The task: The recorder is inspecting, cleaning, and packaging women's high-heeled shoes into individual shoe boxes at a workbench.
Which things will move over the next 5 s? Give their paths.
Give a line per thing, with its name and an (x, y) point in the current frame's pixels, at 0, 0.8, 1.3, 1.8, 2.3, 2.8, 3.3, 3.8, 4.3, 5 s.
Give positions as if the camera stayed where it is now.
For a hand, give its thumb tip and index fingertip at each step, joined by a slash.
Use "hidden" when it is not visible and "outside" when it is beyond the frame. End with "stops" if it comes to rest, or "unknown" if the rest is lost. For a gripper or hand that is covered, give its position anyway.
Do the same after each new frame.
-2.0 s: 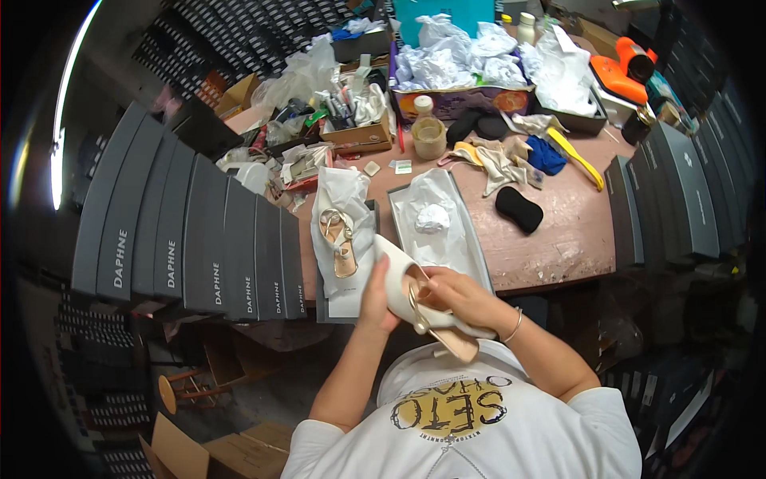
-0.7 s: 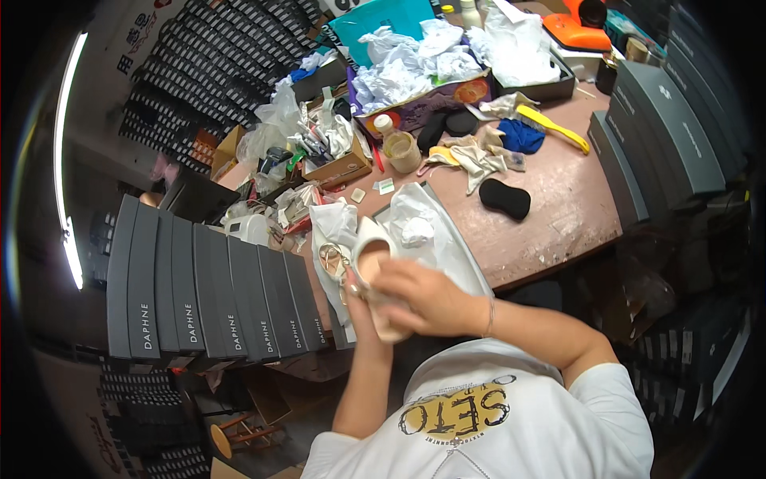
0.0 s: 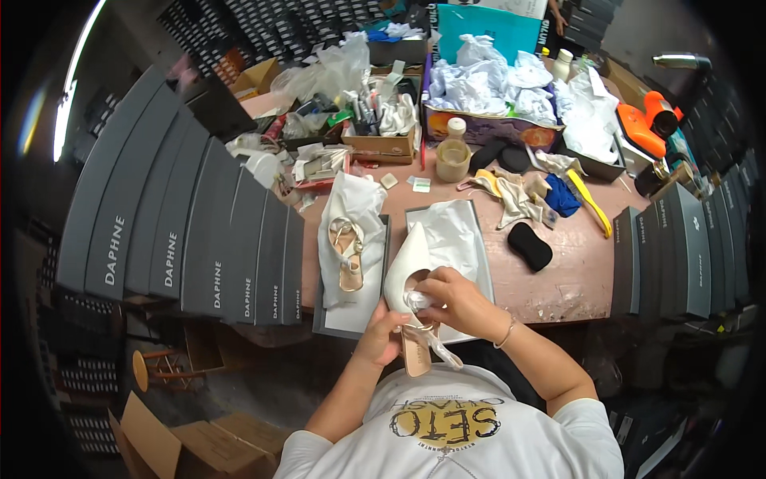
white slingback high-heeled shoe: (412, 293) (407, 270) (407, 274) (405, 277) (410, 267) (452, 275) (422, 296) (406, 309) (534, 262) (504, 298)
white shoe dust bag: (452, 245) (452, 245) (452, 245) (452, 245) (452, 245) (452, 245) (452, 245) (452, 245) (449, 268) (472, 219)
left hand: (406, 316)/(413, 285) (404, 303)/(403, 284) (388, 288)/(421, 300) (389, 290)/(423, 299) (368, 296)/(425, 292) (387, 263)/(420, 256) (352, 299)/(394, 291) (343, 315)/(375, 305) (437, 215)/(434, 206) (443, 271)/(441, 253)
right hand: (429, 309)/(423, 284) (426, 266)/(435, 212) (429, 351)/(426, 335) (426, 349)/(422, 333) (432, 351)/(431, 339) (508, 283)/(497, 293) (497, 275)/(483, 295) (488, 291)/(485, 285) (556, 286)/(515, 264) (517, 318)/(499, 298)

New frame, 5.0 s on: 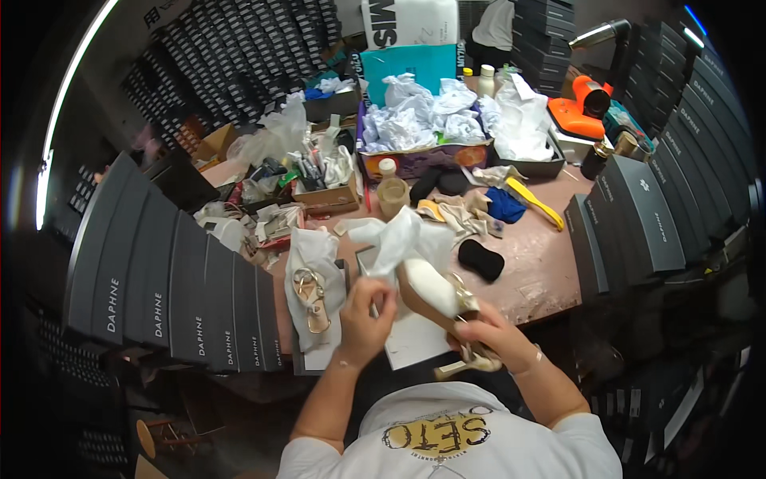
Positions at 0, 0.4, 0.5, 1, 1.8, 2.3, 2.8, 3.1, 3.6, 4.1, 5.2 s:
white slingback high-heeled shoe: (445, 309) (419, 315) (421, 316) (413, 323) (404, 278) (410, 283) hidden hidden hidden hidden hidden
white slingback high-heeled shoe: (311, 297) (311, 297) (311, 297) (311, 297) (311, 297) (311, 297) (311, 297) (313, 298) (335, 279) (460, 279) (415, 309)
white shoe dust bag: (401, 245) (384, 269) (386, 266) (383, 276) (395, 279) (417, 287) (370, 292) (394, 309) (394, 294) stops
white shoe dust bag: (314, 261) (314, 261) (314, 261) (314, 261) (314, 261) (314, 261) (314, 261) (314, 261) (314, 261) (330, 246) (387, 263)
left hand: (388, 296)/(380, 281) (380, 306)/(386, 275) (385, 301)/(392, 276) (378, 311)/(380, 291) (405, 344)/(419, 322) (386, 363)/(387, 327) (399, 345)/(384, 324) (303, 294)/(299, 292) (341, 327)/(337, 306) (352, 225)/(351, 232) (365, 309)/(376, 288)
right hand: (460, 324)/(443, 310) (438, 299)/(417, 314) (436, 299)/(416, 314) (419, 322)/(406, 313) (410, 297)/(405, 272) (423, 294)/(430, 258) (414, 317)/(404, 297) (407, 340)/(406, 296) (355, 346)/(358, 279) (479, 292)/(450, 289) (426, 296)/(407, 299)

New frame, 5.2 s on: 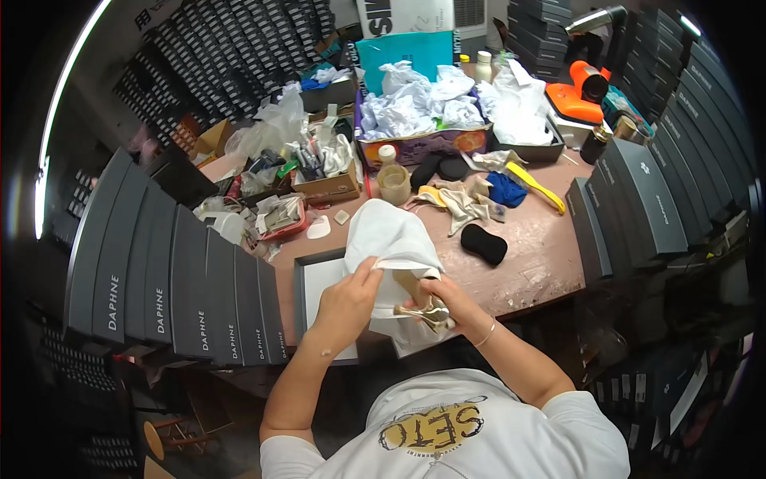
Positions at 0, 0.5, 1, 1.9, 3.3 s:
white slingback high-heeled shoe: (419, 295) (422, 305) (421, 264) hidden hidden
white shoe dust bag: (389, 249) (384, 256) (433, 272) (420, 286) (417, 289)
gray shoe box lid: (321, 299) (321, 299) (321, 299) (321, 299) (345, 265)
left hand: (369, 296)/(379, 275) (398, 322)/(415, 298) (479, 371)/(497, 341) (394, 292)/(399, 280) (339, 320)/(342, 327)
right hand: (429, 281)/(411, 285) (431, 279)/(408, 283) (442, 279)/(438, 270) (443, 289)/(437, 266) (440, 272)/(438, 250)

